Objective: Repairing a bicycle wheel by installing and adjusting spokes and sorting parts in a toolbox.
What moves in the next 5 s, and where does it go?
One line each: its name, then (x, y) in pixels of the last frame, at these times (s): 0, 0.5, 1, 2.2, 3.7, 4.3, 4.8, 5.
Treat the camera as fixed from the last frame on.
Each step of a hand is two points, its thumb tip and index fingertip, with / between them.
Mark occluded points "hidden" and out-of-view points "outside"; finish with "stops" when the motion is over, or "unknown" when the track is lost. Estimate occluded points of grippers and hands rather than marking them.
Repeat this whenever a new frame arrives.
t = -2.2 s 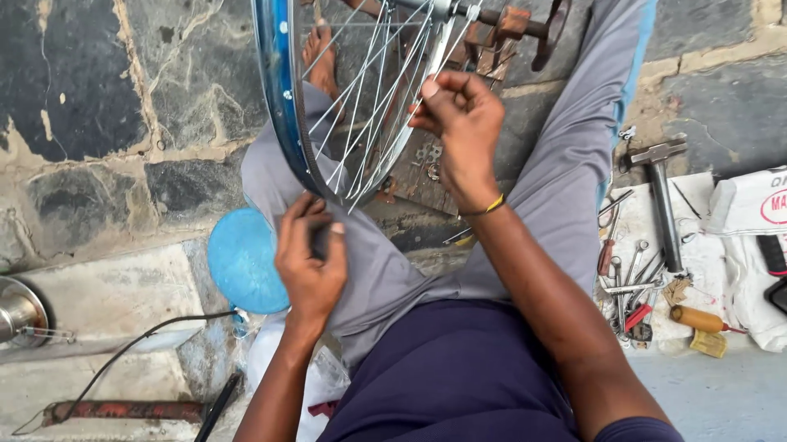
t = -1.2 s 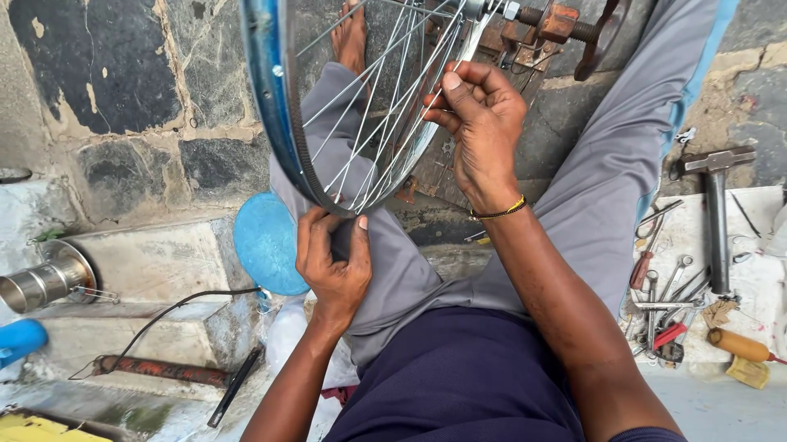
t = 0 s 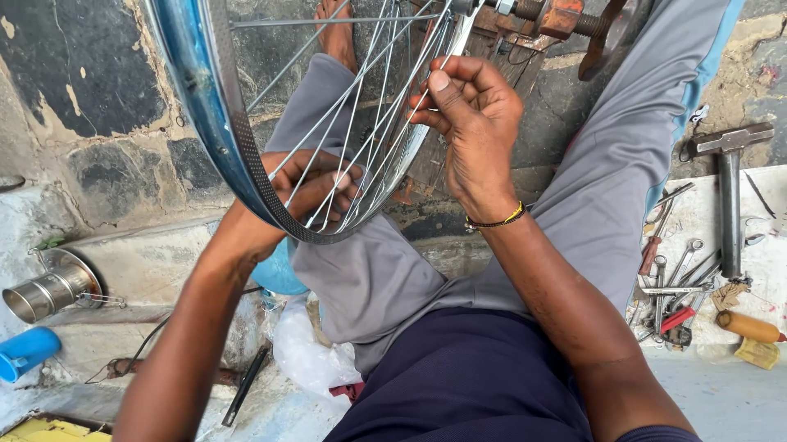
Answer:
thin steel bicycle spoke: (409, 118) (406, 117) (412, 105) (405, 104) (399, 97) (416, 63) (405, 83) (403, 92)
left hand: (338, 173)/(348, 168) (364, 191)/(360, 191) (368, 190)/(360, 197) (367, 188)/(360, 198) (366, 188)/(369, 198) (358, 190)/(363, 192) stops
right hand: (441, 74)/(438, 69) (433, 71)/(430, 66) (432, 75)/(430, 67) (437, 58)/(436, 47) outside outside outside outside

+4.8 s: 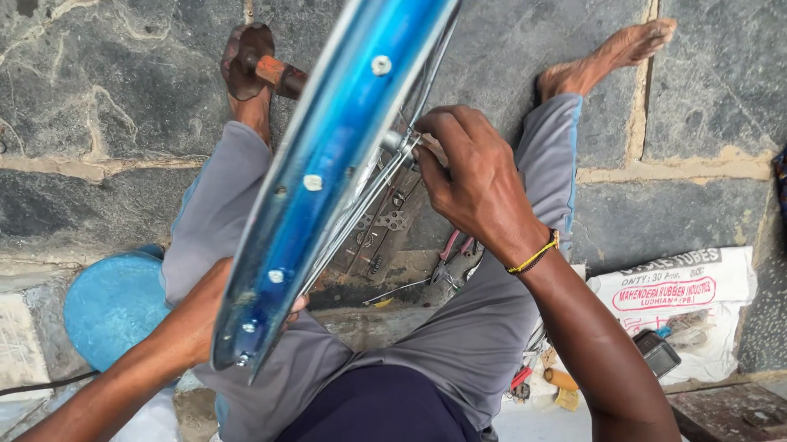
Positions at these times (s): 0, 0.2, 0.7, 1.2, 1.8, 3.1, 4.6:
thin steel bicycle spoke: (357, 219) (352, 224) (352, 226) (354, 226) (360, 235) outside (448, 363)
left hand: (298, 306)/(295, 303) (297, 302)/(293, 301) (304, 299)/(302, 291) (305, 299)/(295, 299) (281, 300)/(288, 299) outside (437, 370)/(434, 367)
right hand: (420, 152)/(420, 128) (422, 152)/(424, 129) (422, 151)/(423, 132) (422, 154)/(418, 136) (444, 177)/(425, 158) outside (448, 249)/(451, 233)

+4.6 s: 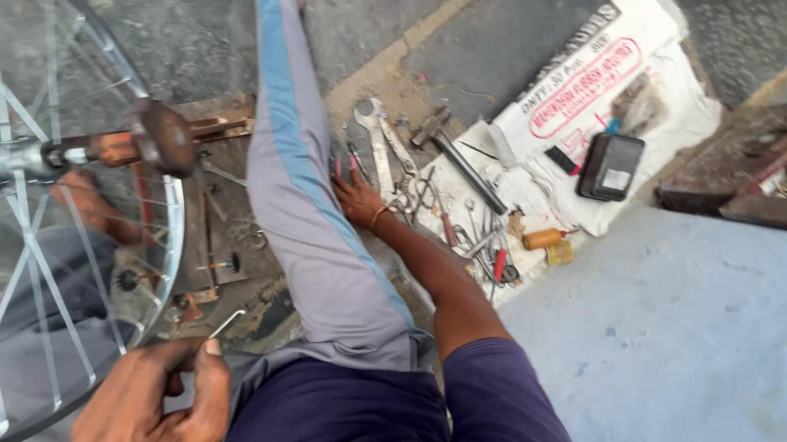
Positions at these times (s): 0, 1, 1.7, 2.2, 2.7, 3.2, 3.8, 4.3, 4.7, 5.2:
thin steel bicycle spoke: (221, 328) (172, 337) (101, 436) (123, 438) outside (214, 393) (262, 345) (430, 255) (435, 252) (345, 309)
pink-handled pliers: (349, 166) (469, 303) (457, 277) (461, 287) (465, 293) (407, 288) (429, 301) (493, 322) (492, 317) (481, 302)
left hand: (209, 343)/(195, 343) (350, 295)/(326, 313) (376, 435)/(339, 436) outside outside/(411, 438) (388, 352)/(383, 338) (426, 349)/(416, 348) (486, 332)/(500, 328) (490, 339)/(497, 320) (473, 314)/(482, 307)
right hand: (339, 198)/(332, 182) (444, 318)/(451, 313) (412, 306)/(419, 280) (410, 315)/(434, 277) (422, 306)/(435, 277) (403, 294)/(411, 285) (405, 319)/(406, 309) (453, 323)/(449, 334) (450, 325)/(450, 331) (449, 316)/(450, 324)

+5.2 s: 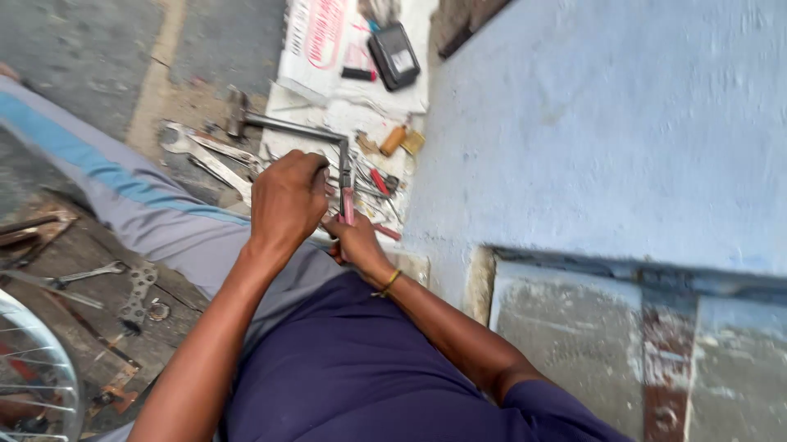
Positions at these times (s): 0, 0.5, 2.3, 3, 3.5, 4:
thin steel bicycle spoke: (202, 236) (85, 359) hidden hidden hidden outside
pink-handled pliers: (347, 190) (244, 170) (214, 102) (154, 123) (132, 165) (232, 235)
left hand: (320, 182)/(321, 172) (104, 246)/(103, 223) (80, 119)/(34, 118) unknown
right hand: (333, 218)/(341, 225) (259, 216)/(252, 215) (217, 131)/(219, 118) (171, 141)/(183, 134) (174, 176)/(158, 159) (243, 263)/(243, 267)

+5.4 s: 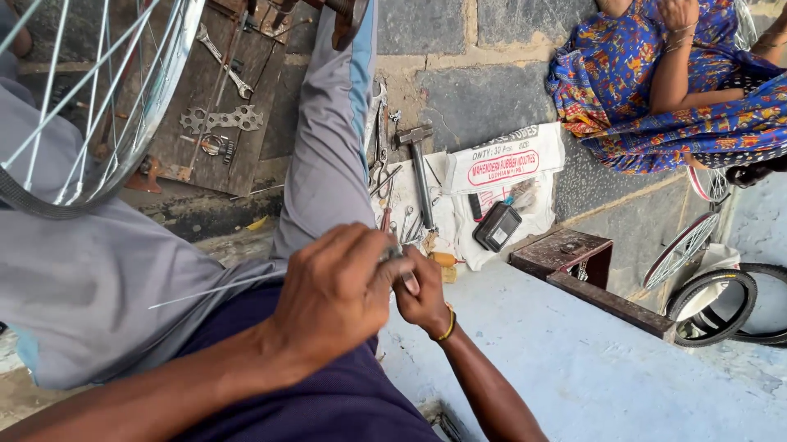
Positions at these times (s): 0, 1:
thin steel bicycle spoke: (271, 276) (255, 296)
pink-handled pliers: (403, 270) (442, 277)
left hand: (399, 273)/(391, 260) (404, 304)/(409, 255)
right hand: (401, 287)/(394, 265) (394, 287)/(402, 247)

